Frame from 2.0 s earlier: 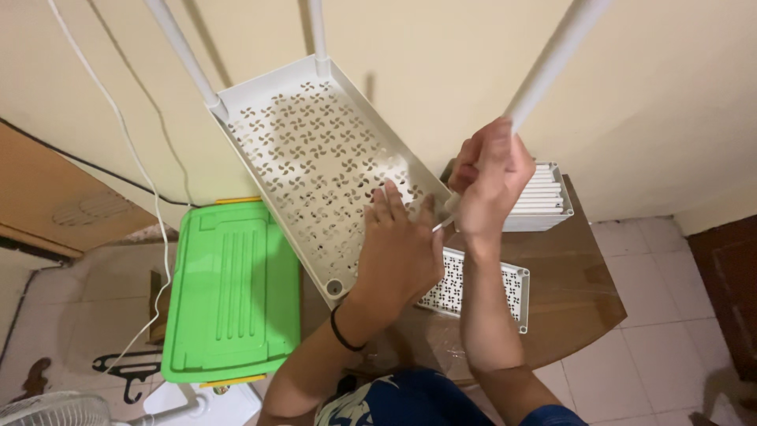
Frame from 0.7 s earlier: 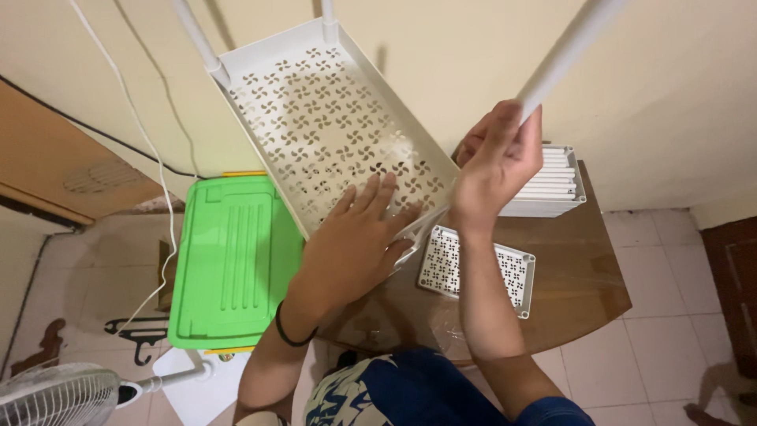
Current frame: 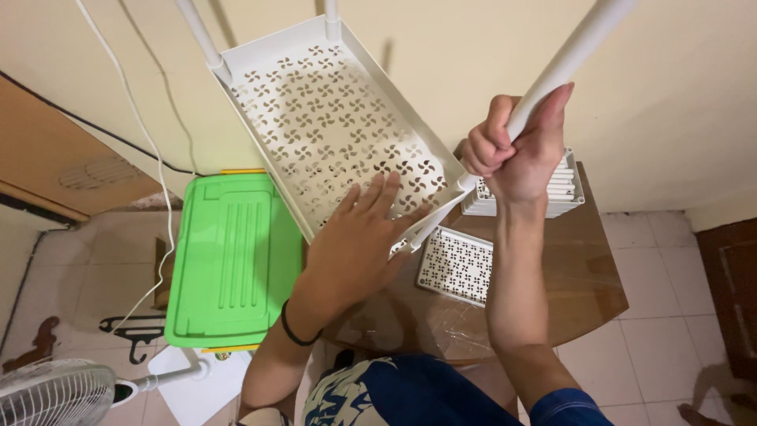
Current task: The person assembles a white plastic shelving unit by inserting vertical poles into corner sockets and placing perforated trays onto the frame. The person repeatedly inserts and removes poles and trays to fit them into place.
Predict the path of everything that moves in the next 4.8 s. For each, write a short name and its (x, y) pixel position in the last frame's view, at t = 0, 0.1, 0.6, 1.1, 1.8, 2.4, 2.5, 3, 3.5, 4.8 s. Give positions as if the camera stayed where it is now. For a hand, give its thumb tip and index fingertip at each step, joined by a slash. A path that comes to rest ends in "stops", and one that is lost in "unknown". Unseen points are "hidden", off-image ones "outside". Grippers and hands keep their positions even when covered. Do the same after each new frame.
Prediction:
white plastic pole: (532, 102) (534, 103) (527, 109) (527, 110) (538, 78) (547, 76) (548, 76) (560, 86) (560, 86) (544, 98)
right hand: (577, 96)/(514, 156) (579, 84)/(520, 152) (528, 123)/(504, 124) (566, 106)/(498, 148) (522, 127)/(505, 89) (515, 114)/(484, 148) (524, 109)/(485, 149) (567, 108)/(514, 160) (512, 135)/(508, 111) (506, 120)/(486, 120)

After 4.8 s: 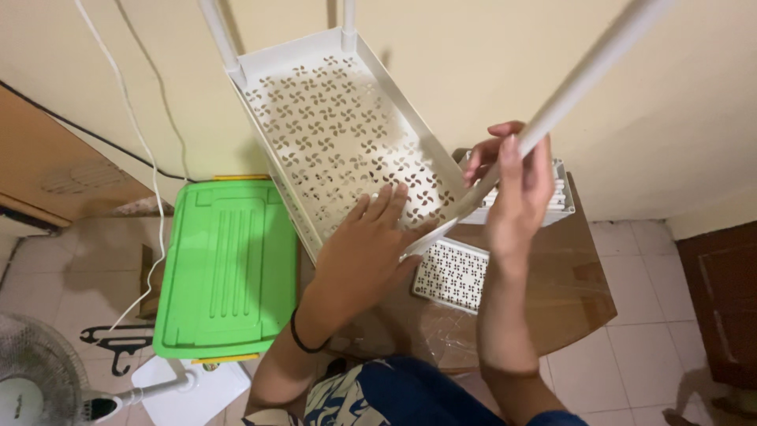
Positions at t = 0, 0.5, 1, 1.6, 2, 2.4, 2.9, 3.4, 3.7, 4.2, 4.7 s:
white plastic pole: (546, 116) (549, 117) (540, 114) (579, 131) (540, 192) (496, 253) (485, 265) (456, 298) (454, 292) (456, 284) (457, 281)
left hand: (417, 258)/(435, 216) (407, 248)/(435, 215) (425, 269)/(434, 212) (435, 284)/(432, 204) (535, 277)/(536, 208) (515, 236)/(510, 192) (470, 241)/(457, 229) (425, 277)/(422, 276) (426, 281)/(425, 265) (426, 284)/(422, 260) (428, 284)/(421, 259)
right hand: (511, 136)/(491, 136) (527, 129)/(503, 167) (541, 131)/(509, 169) (596, 142)/(539, 175) (543, 205)/(507, 218) (512, 265)/(492, 289) (539, 294)/(544, 297) (506, 302)/(501, 302) (500, 297)/(496, 299) (492, 298)/(501, 289) (489, 298)/(502, 283)

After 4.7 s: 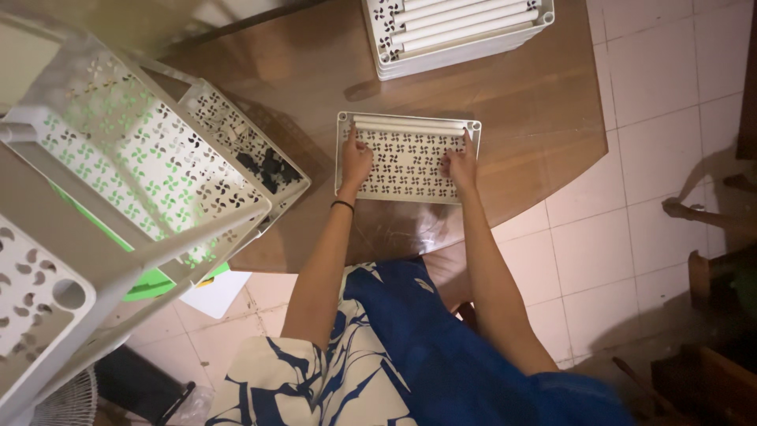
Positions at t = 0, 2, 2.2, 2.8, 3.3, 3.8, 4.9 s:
white plastic pole: (409, 129) (310, 151) stops
white plastic shelving unit: (106, 213) (23, 19) outside outside outside outside hidden
left hand: (367, 146)/(353, 115) outside outside outside outside outside outside
right hand: (446, 148)/(465, 122) (125, 146)/(191, 20) (135, 123)/(174, 6) outside outside outside outside

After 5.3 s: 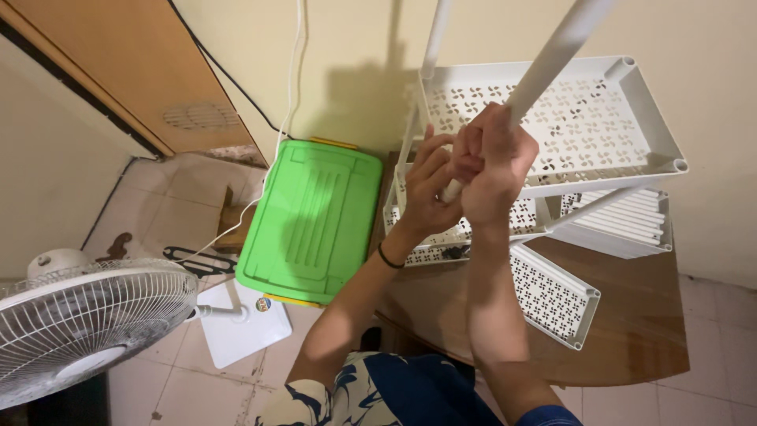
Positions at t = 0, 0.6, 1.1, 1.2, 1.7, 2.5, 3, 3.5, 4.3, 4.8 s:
white plastic pole: (529, 90) (529, 92) (546, 78) (547, 79) (534, 88) (525, 97) (535, 86) (548, 84) (518, 97) (526, 95)
left hand: (473, 179)/(474, 162) (477, 179)/(469, 170) (476, 185)/(473, 148) (476, 185)/(473, 157) (478, 188)/(476, 167) (474, 190)/(470, 157) (475, 188)/(474, 167) (481, 192)/(474, 172) (476, 195)/(475, 175) (474, 187)/(468, 174)
right hand: (508, 115)/(482, 156) (493, 117)/(476, 129) (489, 99)/(476, 141) (486, 103)/(476, 148) (484, 130)/(495, 151) (468, 116)/(471, 154) (491, 135)/(491, 149) (479, 132)/(480, 139) (482, 143)/(495, 167) (478, 131)/(495, 112)

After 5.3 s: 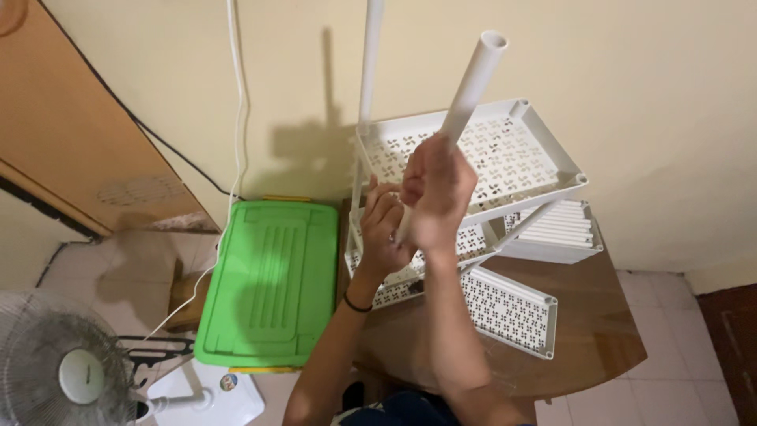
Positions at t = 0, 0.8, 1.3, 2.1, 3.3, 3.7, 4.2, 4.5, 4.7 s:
white plastic pole: (452, 128) (457, 123) (460, 127) (459, 122) (444, 122) (441, 129) (438, 115) (457, 210) (457, 261)
left hand: (421, 223)/(408, 212) (419, 218)/(409, 211) (415, 220)/(412, 205) (417, 221)/(407, 209) (413, 224)/(414, 205) (413, 217)/(407, 196) (411, 222)/(401, 217) (424, 230)/(403, 186) (460, 241)/(431, 183)
right hand: (447, 143)/(420, 177) (425, 169)/(414, 169) (452, 157)/(419, 187) (441, 162)/(414, 163) (447, 147)/(411, 181) (415, 182)/(410, 162) (447, 156)/(412, 172) (470, 229)/(455, 238) (478, 264)/(471, 268)

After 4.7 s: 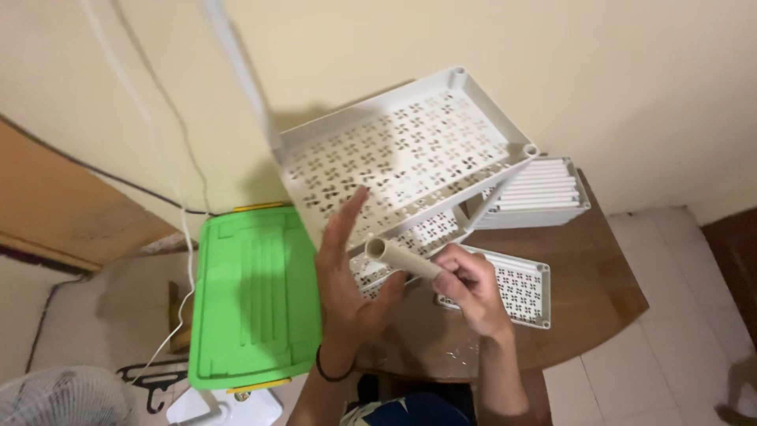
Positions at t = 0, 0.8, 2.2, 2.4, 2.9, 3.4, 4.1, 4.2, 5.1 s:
white plastic pole: (423, 267) (539, 271) (497, 262) stops
white plastic pole: (237, 59) (237, 59) (237, 59) (237, 59) (237, 59) (237, 59) (237, 59) (237, 59) (304, 21)
left hand: (404, 264)/(357, 208) (491, 272)/(478, 251) (478, 285)/(464, 269) (513, 278)/(512, 266) (552, 264)/(558, 235) (475, 285)/(496, 237) (285, 142)/(269, 140) (306, 133)/(274, 118) (344, 106)/(342, 104)
right hand: (441, 274)/(436, 277) (582, 290)/(591, 294) (552, 285)/(555, 277) (546, 270)/(553, 262) (596, 236)/(594, 197) (516, 246)/(519, 168) (307, 77)/(334, 37) (288, 47)/outside outside/(300, 28)

